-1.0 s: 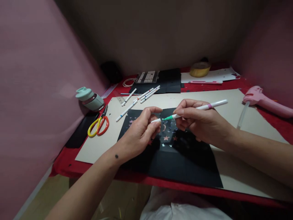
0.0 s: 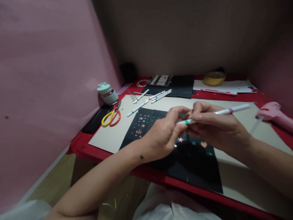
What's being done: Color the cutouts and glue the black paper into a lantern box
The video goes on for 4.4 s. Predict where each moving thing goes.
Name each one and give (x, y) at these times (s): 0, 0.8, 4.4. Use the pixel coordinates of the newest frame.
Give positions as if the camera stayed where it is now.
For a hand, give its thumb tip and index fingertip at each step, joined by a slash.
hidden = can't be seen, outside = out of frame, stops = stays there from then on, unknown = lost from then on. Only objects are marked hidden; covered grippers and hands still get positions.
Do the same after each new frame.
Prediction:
white marker with green tip: (214, 114) (172, 90) (172, 93)
left hand: (187, 122)/(189, 114) (164, 93)/(162, 91) (149, 89)/(149, 88)
right hand: (190, 114)/(200, 122) (173, 197)/(175, 200) (175, 179)/(177, 188)

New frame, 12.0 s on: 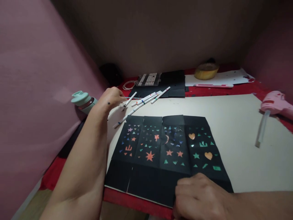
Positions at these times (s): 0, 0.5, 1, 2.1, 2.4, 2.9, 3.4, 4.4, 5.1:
white marker with blue tip: (146, 101) (146, 101) (149, 101) (226, 135) outside (231, 115) (212, 122) (219, 128) (214, 132)
left hand: (126, 101)/(125, 103) (136, 101)/(138, 102) (140, 105)/(141, 105) (197, 155)/(183, 170) (198, 208)/outside (166, 149)/(160, 153) (172, 131)/(169, 133) (176, 129)/(175, 127) (176, 130)/(177, 127)
right hand: outside outside (174, 215)/outside (200, 134)/(196, 147) (278, 126)/outside (199, 112)/(194, 120) (189, 120)/(187, 124) (187, 125)/(189, 126) (187, 129)/(187, 132)

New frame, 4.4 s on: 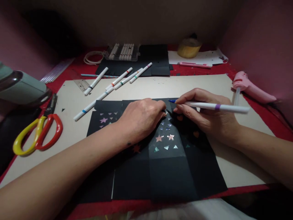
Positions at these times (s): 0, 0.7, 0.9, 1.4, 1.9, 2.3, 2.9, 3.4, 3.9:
white marker with blue tip: (209, 106) (203, 111) (203, 112) (201, 112) (201, 113) (202, 115) (204, 117) (203, 112) (203, 112)
right hand: (177, 106)/(179, 107) (176, 111)/(177, 114) (175, 112)/(178, 114) (175, 112)/(178, 115) (176, 112)/(177, 116) (177, 113)/(177, 117) (177, 115)/(177, 118) (176, 112)/(176, 115) (177, 112)/(178, 115)

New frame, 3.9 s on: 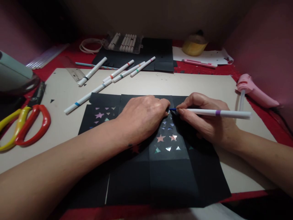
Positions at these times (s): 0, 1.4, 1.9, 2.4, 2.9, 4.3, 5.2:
white marker with blue tip: (210, 112) (212, 118) (212, 116) (214, 114) stops

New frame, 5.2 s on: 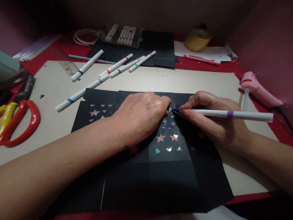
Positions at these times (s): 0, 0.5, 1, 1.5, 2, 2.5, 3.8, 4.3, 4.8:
white marker with blue tip: (222, 114) (220, 114) (222, 113) (221, 114) (227, 113) (221, 112) (219, 113) (226, 115) (235, 112)

